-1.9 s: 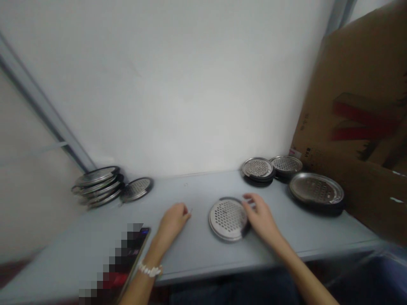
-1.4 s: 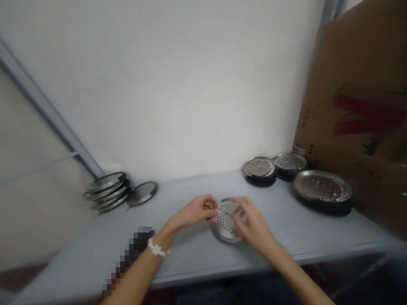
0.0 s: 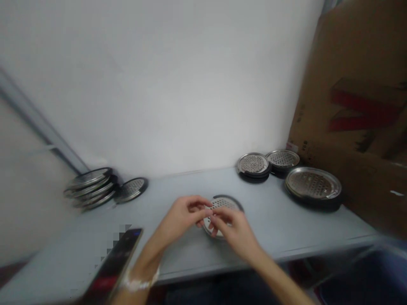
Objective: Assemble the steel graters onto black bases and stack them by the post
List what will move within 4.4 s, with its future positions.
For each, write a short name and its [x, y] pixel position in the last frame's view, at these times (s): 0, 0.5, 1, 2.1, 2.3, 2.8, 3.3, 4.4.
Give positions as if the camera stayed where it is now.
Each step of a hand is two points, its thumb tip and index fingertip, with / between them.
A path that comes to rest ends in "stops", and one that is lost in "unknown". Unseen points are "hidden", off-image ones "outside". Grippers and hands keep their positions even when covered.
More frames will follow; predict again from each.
left hand: [212, 210]/[212, 208] [217, 215]/[214, 218] [216, 208]/[215, 216] [215, 215]/[216, 213] [216, 215]/[215, 212] [217, 216]/[220, 222] [216, 212]/[217, 222] [216, 216]/[221, 222]
right hand: [211, 214]/[206, 216] [221, 224]/[212, 220] [223, 220]/[213, 208] [214, 213]/[210, 220] [219, 215]/[212, 216] [217, 212]/[212, 218] [214, 212]/[209, 215] [220, 214]/[212, 212]

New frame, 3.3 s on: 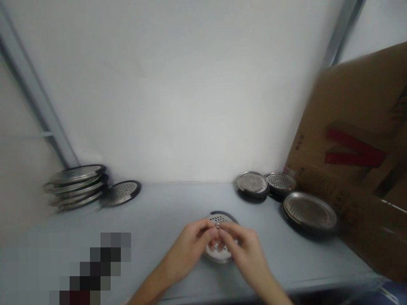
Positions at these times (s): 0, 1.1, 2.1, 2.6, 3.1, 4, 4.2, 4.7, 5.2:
left hand: [221, 230]/[220, 242] [220, 235]/[224, 242] [216, 238]/[221, 242] [217, 235]/[218, 240] [218, 233]/[219, 239] [218, 234]/[218, 241] [218, 234]/[220, 240] [217, 237]/[217, 241] [216, 238]/[218, 241]
right hand: [218, 230]/[211, 233] [224, 233]/[215, 230] [224, 234]/[217, 233] [221, 236]/[218, 244] [223, 225]/[220, 238] [222, 228]/[221, 241] stops

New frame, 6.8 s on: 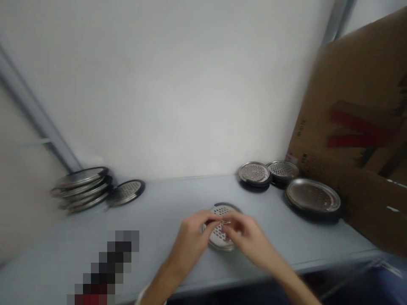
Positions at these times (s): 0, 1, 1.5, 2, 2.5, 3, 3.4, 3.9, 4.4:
round steel grater set in black base: [225, 226] [227, 226] [226, 233] [227, 228] [221, 216] stops
left hand: [219, 223]/[224, 224] [229, 259]/[230, 222] [204, 215]/[202, 205] [229, 254]/[228, 236] [219, 223]/[223, 222] [217, 227]/[221, 232] [217, 228]/[223, 233] [217, 228]/[222, 234] [226, 229]/[231, 229]
right hand: [221, 228]/[218, 227] [239, 206]/[247, 225] [234, 216]/[233, 227] [237, 214]/[232, 217] [224, 224]/[223, 228] [225, 230]/[220, 232] [228, 231]/[219, 233] [230, 232]/[221, 236] [234, 228]/[230, 233]

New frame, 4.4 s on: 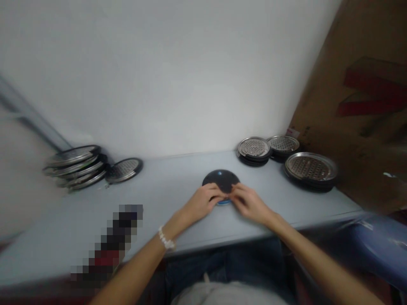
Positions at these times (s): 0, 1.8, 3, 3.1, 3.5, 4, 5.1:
round steel grater set in black base: [221, 186] [123, 166] stops
steel grater disc with coarse holes: [253, 147] [253, 147] [204, 194] [202, 197] [203, 195] [197, 192] [182, 195]
plain steel disc: hidden hidden hidden hidden hidden [204, 208] [220, 200]
round black base: [254, 158] [254, 158] [213, 204] [212, 208] [214, 207] [215, 198] [233, 183]
right hand: [233, 197]/[229, 201] [246, 176]/[244, 166] [223, 209]/[221, 203] [221, 213]/[218, 206] [224, 202]/[222, 199] [225, 197]/[221, 191] [239, 185]/[240, 188]

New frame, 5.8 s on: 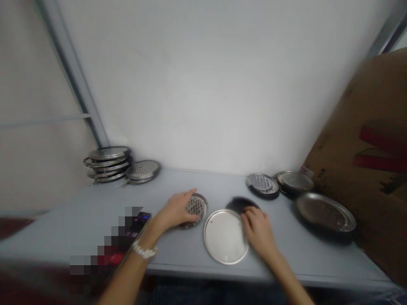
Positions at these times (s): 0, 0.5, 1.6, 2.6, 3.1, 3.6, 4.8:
steel grater disc with coarse holes: [190, 210] [188, 210] [188, 210] [191, 211] [179, 194] hidden [224, 231]
steel grater disc with fine holes: [193, 208] [207, 203] [229, 242] [226, 236] [226, 236] [226, 236] hidden
left hand: [198, 218]/[197, 190] [212, 221]/[213, 189] [231, 235]/[241, 222] [199, 225]/[199, 228] [174, 180]/[175, 186] unknown
right hand: [244, 215]/[241, 219] [244, 215]/[241, 218] [239, 219]/[244, 227] [240, 217]/[243, 224] [240, 217]/[243, 224] [240, 217]/[243, 224] [235, 256]/[234, 222]

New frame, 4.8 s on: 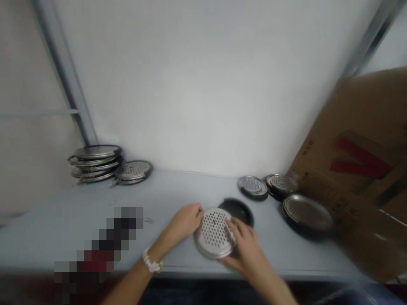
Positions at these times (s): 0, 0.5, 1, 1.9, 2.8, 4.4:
steel grater disc with coarse holes: [216, 230] [207, 219] [214, 221] [221, 225] [227, 222] [229, 219]
round black base: [237, 215] [237, 215] [238, 218] [231, 222] [238, 218] [238, 214]
left hand: [202, 211]/[202, 216] [206, 238]/[206, 206] [211, 247]/[210, 206] [226, 252]/[220, 211] [160, 217]/[162, 218] unknown
right hand: [225, 256]/[225, 223] [208, 242]/[212, 216] [249, 210]/[246, 204] [239, 215]/[235, 215] [236, 211]/[234, 207] [216, 228]/[215, 235]

